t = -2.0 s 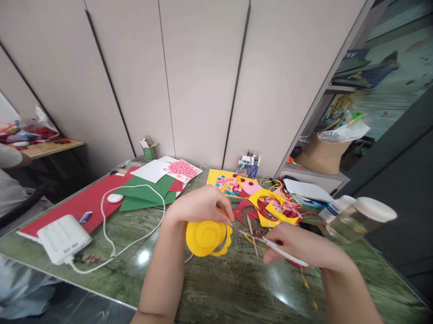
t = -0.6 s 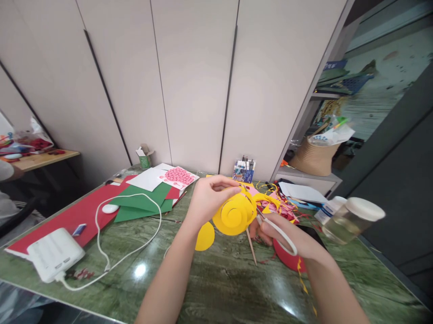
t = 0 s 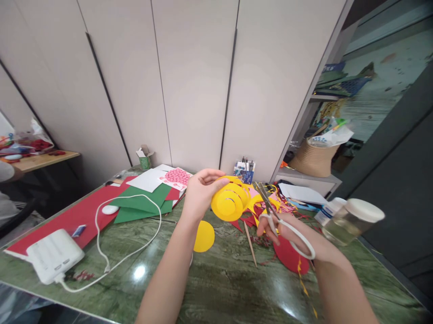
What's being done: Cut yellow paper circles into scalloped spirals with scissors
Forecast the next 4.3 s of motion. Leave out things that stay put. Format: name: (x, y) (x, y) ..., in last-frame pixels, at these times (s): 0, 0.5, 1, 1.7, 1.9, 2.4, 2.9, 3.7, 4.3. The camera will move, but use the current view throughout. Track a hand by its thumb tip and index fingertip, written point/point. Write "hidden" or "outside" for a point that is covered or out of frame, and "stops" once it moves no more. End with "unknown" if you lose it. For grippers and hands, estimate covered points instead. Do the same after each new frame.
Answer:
yellow paper spiral: (229, 201) (232, 202) (238, 208) (240, 215) (239, 216) (243, 213) (245, 208) stops
white-handled scissors: (275, 219) (266, 226) (266, 228) (269, 233) (269, 233) (269, 230) (271, 228) stops
left hand: (229, 179)/(224, 176) (230, 179)/(222, 176) (237, 182)/(229, 180) (244, 189)/(237, 188) (244, 188)/(237, 187) (245, 189)/(241, 179) (242, 185)/(240, 181) (244, 189)/(240, 180) (242, 189)/(240, 182)
right hand: (278, 225)/(261, 237) (265, 230)/(251, 245) (263, 231)/(252, 246) (257, 226)/(260, 247) (256, 226)/(256, 247) (256, 223)/(258, 240) (256, 220)/(264, 240) (257, 220)/(255, 236) (257, 223)/(258, 236)

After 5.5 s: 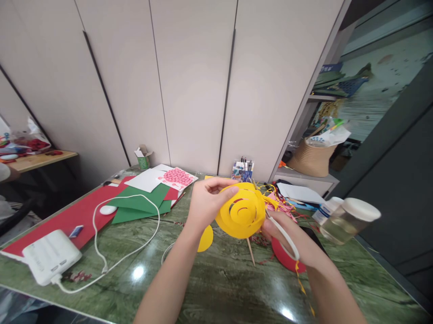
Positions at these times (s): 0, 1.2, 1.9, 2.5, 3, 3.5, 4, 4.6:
yellow paper spiral: (240, 211) (228, 214) (223, 218) (212, 230) (205, 236) (203, 239) (208, 233) (238, 211)
white-handled scissors: (273, 223) (269, 227) (267, 230) (264, 240) (263, 247) (261, 250) (262, 245) (271, 226)
left hand: (239, 189)/(237, 184) (233, 192)/(232, 189) (230, 197)/(231, 194) (225, 211)/(229, 209) (221, 221)/(228, 221) (218, 226)/(226, 229) (223, 220)/(229, 221) (240, 188)/(239, 184)
right hand: (260, 221)/(260, 234) (259, 230)/(266, 244) (255, 234)/(267, 248) (255, 251)/(272, 259) (255, 258)/(272, 267) (254, 266)/(270, 271) (254, 259)/(270, 264) (268, 227)/(255, 243)

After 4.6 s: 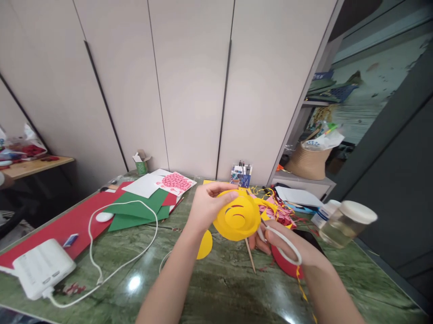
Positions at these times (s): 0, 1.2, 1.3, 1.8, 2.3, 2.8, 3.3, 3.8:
yellow paper spiral: (237, 216) (247, 214) (247, 214) (242, 216) (238, 222) (232, 224) (228, 225) (231, 217)
left hand: (238, 194)/(237, 189) (240, 191)/(238, 189) (240, 191)/(238, 188) (238, 191)/(236, 189) (239, 196)/(237, 191) (236, 198)/(235, 195) (234, 199)/(233, 197) (233, 192)/(233, 189)
right hand: (267, 232)/(254, 249) (262, 226)/(257, 247) (261, 227)/(258, 247) (259, 226)/(262, 249) (261, 229)/(260, 248) (262, 234)/(267, 251) (260, 235)/(268, 251) (255, 229)/(270, 242)

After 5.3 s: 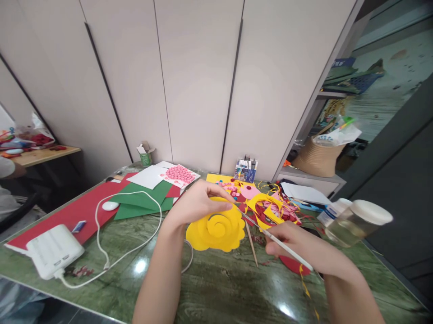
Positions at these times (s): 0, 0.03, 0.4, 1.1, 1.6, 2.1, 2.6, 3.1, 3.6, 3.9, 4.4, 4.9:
yellow paper spiral: (219, 227) (218, 227) (213, 233) (206, 241) (208, 240) (230, 211) (246, 210) (250, 209) (254, 210) (250, 210) (242, 214) (231, 222)
white-handled scissors: (271, 237) (270, 237) (271, 244) (269, 252) (269, 251) (270, 228) (278, 225) (279, 227) (281, 227) (279, 226) (276, 226) (273, 230)
left hand: (232, 206)/(234, 205) (232, 207)/(234, 206) (228, 215)/(234, 215) (224, 228)/(232, 232) (227, 227)/(234, 231) (240, 195)/(235, 190) (249, 188)/(240, 186) (249, 188)/(241, 188) (251, 186)/(243, 187) (249, 187)/(241, 186) (245, 192)/(239, 190) (241, 200)/(235, 200)
right hand: (262, 246)/(278, 255) (262, 247)/(279, 255) (262, 256)/(281, 264) (260, 267)/(278, 274) (261, 268)/(278, 271) (268, 234)/(256, 248) (275, 227)/(260, 249) (273, 224)/(267, 249) (271, 222)/(263, 243) (271, 224)/(265, 245) (271, 228)/(270, 249) (264, 237)/(275, 253)

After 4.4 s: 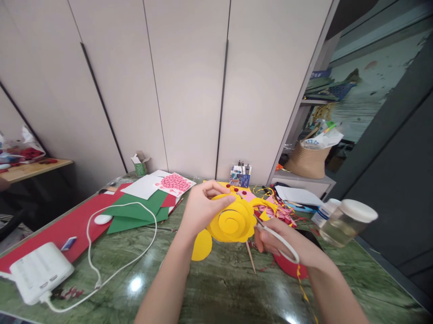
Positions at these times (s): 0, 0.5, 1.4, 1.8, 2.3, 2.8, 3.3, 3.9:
yellow paper spiral: (232, 220) (222, 228) (213, 224) (217, 217) (215, 221) (206, 232) (202, 240) (202, 241)
white-handled scissors: (267, 229) (264, 234) (262, 235) (263, 232) (260, 233) (260, 243) (260, 252) (261, 253)
left hand: (235, 198)/(229, 197) (231, 206)/(225, 206) (222, 205)/(227, 201) (222, 198)/(226, 196) (223, 198)/(223, 202) (221, 208)/(220, 212) (220, 220)/(222, 224) (221, 223)/(223, 228)
right hand: (260, 232)/(262, 253) (256, 242)/(268, 257) (251, 243)/(266, 257) (250, 238)/(263, 253) (249, 239)/(260, 254) (251, 253)/(271, 264) (253, 264)/(273, 271) (253, 265)/(271, 274)

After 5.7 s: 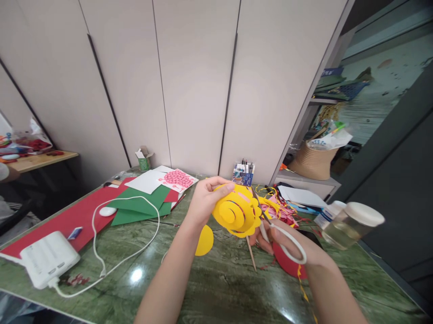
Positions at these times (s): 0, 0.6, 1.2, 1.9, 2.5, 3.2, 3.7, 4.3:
yellow paper spiral: (236, 211) (244, 211) (245, 207) (243, 207) (235, 211) (221, 221) (224, 205) (227, 209)
white-handled scissors: (271, 226) (272, 231) (270, 228) (269, 229) (266, 228) (261, 233) (264, 225) (265, 228)
left hand: (236, 185)/(234, 189) (241, 185)/(240, 190) (240, 186)/(239, 189) (239, 186)/(239, 189) (236, 188)/(235, 190) (229, 198)/(229, 204) (224, 185)/(225, 181) (227, 186)/(229, 185)
right hand: (271, 230)/(256, 249) (265, 229)/(257, 249) (260, 226)/(246, 238) (257, 226)/(248, 241) (255, 229)/(254, 247) (255, 242)/(265, 259) (254, 228)/(259, 248) (253, 227)/(255, 244)

